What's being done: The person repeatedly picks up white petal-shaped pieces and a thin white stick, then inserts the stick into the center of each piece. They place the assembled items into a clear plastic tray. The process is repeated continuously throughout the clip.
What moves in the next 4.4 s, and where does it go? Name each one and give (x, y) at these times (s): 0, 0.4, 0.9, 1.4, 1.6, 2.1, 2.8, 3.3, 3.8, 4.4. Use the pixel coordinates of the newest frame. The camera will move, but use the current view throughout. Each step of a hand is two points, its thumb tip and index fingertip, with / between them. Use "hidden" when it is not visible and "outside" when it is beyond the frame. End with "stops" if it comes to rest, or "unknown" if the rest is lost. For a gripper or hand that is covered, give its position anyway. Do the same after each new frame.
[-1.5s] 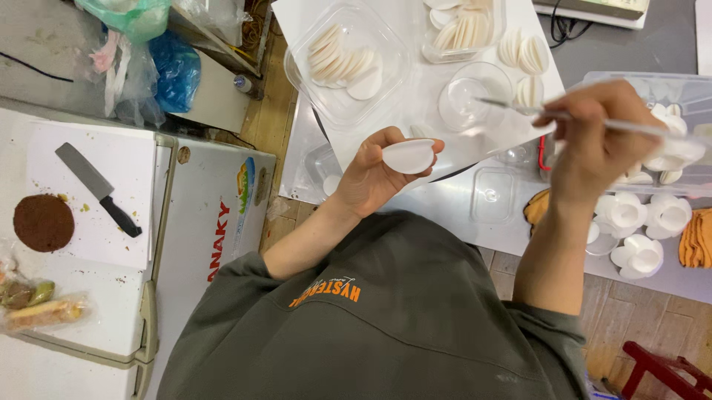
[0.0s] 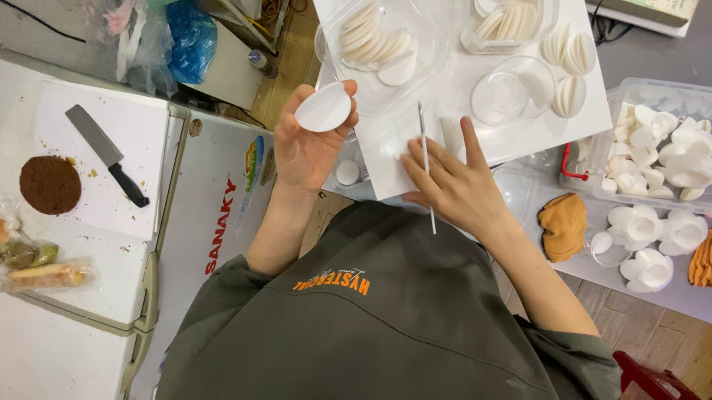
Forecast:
thin white brush: (427, 169) (501, 210) (563, 248) (566, 231) (573, 219) (559, 187) (541, 167) (592, 103) (616, 209) (580, 255)
white layered petal bundle: (324, 109) (390, 139) (458, 185) (468, 181) (477, 172) (467, 173) (477, 168) (448, 171) (441, 160) (460, 183)
white curved petal piece: hidden (437, 189) (455, 202) hidden hidden hidden hidden hidden hidden hidden
left hand: (289, 119)/(319, 103) (359, 143)/(387, 129) (430, 196)/(449, 173) (439, 196)/(456, 172) (445, 175)/(462, 159) (456, 172)/(465, 157) (461, 173)/(465, 165) (434, 166)/(442, 153) (432, 150)/(440, 140) (449, 170)/(457, 158)
right hand: (410, 191)/(407, 157) (454, 189)/(451, 196) (470, 202)/(473, 210) (478, 195)/(481, 199) (495, 177)/(484, 189) (477, 169)/(479, 181) (479, 181)/(492, 161) (565, 71)/(532, 96) (607, 189)/(575, 178) (564, 241)/(539, 219)

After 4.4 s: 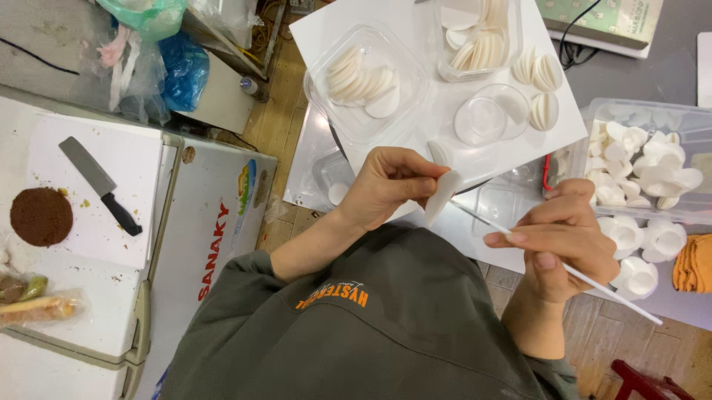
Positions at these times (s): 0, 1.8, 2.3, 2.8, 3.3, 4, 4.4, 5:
thin white brush: (553, 261) (556, 229) (559, 224) (562, 229) (582, 214) (569, 212) (582, 225) (591, 225)
white layered petal bundle: (442, 196) (506, 211) (516, 198) (517, 197) (520, 186) (516, 175) (504, 201) (509, 204)
left hand: (431, 184)/(438, 173) (454, 2)/outside unknown
right hand: (537, 249)/(514, 228) (525, 209)/(536, 207) (534, 195)/(540, 193) (536, 193)/(543, 192) (530, 186)/(545, 190) (514, 183)/(534, 185) (511, 195)/(536, 200) (486, 222)/(533, 208)

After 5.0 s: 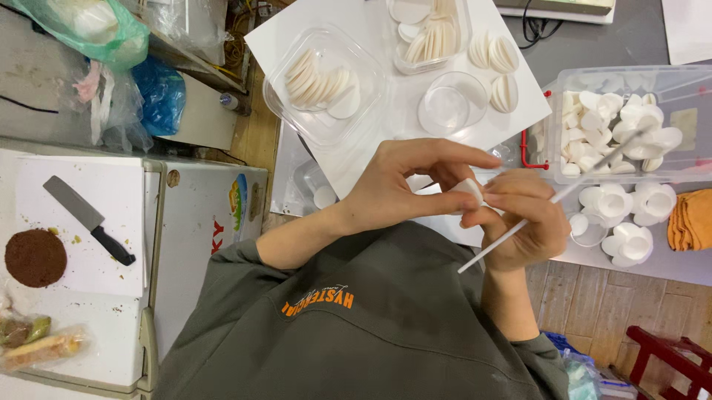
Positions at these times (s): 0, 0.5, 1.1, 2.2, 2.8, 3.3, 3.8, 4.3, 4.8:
thin white brush: (551, 202) (522, 190) (521, 204) (516, 205) (509, 204) (502, 207) (566, 147) (548, 141) (563, 159)
white layered petal bundle: (468, 192) (472, 176) (470, 211) (468, 206) (462, 200) (457, 196) (536, 116) (523, 106) (522, 114)
left hand: (465, 201)/(473, 174) (463, 194)/(474, 154) (453, 191)/(476, 184) (461, 240)/(483, 189) (450, 232)/(467, 171) (447, 220)/(454, 153) (425, 189)/(417, 118) (334, 115)/(324, 106) (332, 110)/(322, 109)
right hand: (451, 212)/(494, 192) (475, 174)/(487, 170) (475, 204)/(484, 194) (465, 226)/(497, 212) (468, 231)/(490, 209) (463, 236)/(481, 215) (517, 135)/(548, 143) (526, 123)/(545, 128) (513, 146)/(523, 153)

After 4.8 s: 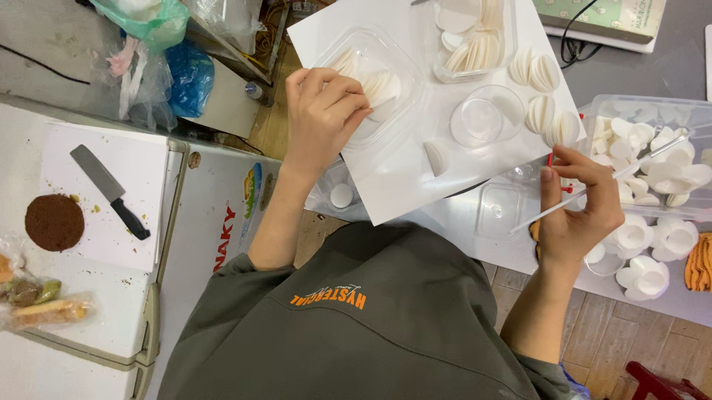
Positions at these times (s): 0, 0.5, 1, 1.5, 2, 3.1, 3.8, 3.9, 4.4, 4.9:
thin white brush: (599, 184) (583, 186) (577, 186) (577, 185) (574, 183) (542, 224) (546, 209) stops
white folded petal piece: hidden hidden hidden hidden (354, 114) (488, 197) (492, 185) stops
left hand: (369, 109)/(361, 107) (369, 100)/(359, 102) (366, 101)/(360, 108) (365, 97)/(362, 104) (368, 105)/(361, 108) (463, 33)/(477, 3) (434, 28)/(428, 12) (433, 38)/(426, 23) (441, 48)/(428, 31) (434, 41)/(423, 36)
right hand: (547, 166)/(557, 173) (535, 170)/(544, 176) (530, 169)/(540, 176) (529, 167)/(538, 176) (523, 169)/(532, 176) (507, 203)/(512, 192) (511, 191)/(517, 180) stops

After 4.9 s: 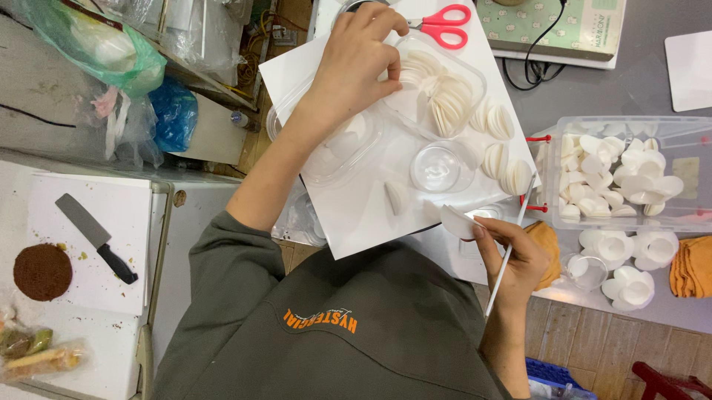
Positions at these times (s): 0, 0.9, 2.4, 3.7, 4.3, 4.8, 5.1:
thin white brush: (510, 247) (510, 246) (520, 248) (507, 247) (534, 259) (549, 283) (525, 284)
white folded petal piece: (459, 223) (459, 222) (471, 221) (478, 254) (481, 247) (468, 249) (454, 248)
left hand: (394, 88)/(382, 85) (392, 87)/(385, 87) (461, 203)/(478, 172) (453, 237)/(489, 198) (463, 265)/(479, 241) (445, 267)/(456, 213) (428, 257)/(453, 230)
right hand: (476, 228)/(483, 219) (477, 228)/(482, 219) (479, 227)/(490, 218) (523, 251)/(492, 249) (490, 244)/(499, 240) (460, 266)/(490, 265) (464, 267)/(476, 258)

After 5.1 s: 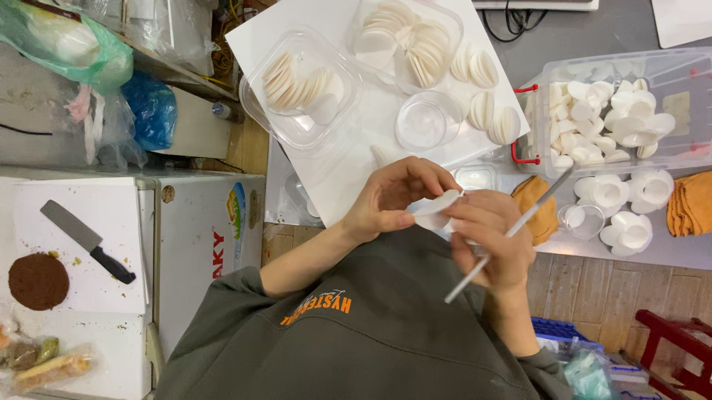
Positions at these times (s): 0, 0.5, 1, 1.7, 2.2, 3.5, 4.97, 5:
thin white brush: (510, 234) (466, 121) (542, 192) (522, 235) (480, 201) (511, 248) (521, 205) (520, 204)
white folded petal piece: (435, 208) (370, 201) (389, 193) (393, 188) (309, 157) hidden hidden hidden
left hand: (410, 220)/(434, 191) (342, 204)/(368, 191) (355, 193)/(381, 186) (358, 185)/(385, 182) (284, 170)/(304, 143) (380, 182)/(428, 159) (370, 178)/(417, 144) (369, 178)/(416, 144)
right hand: (446, 226)/(457, 214) (424, 115)/(439, 117) (562, 186)/(525, 169) (481, 248)/(469, 204) (443, 207)/(452, 174) (469, 227)/(455, 204) (472, 187)/(446, 167) (470, 191)/(445, 171)

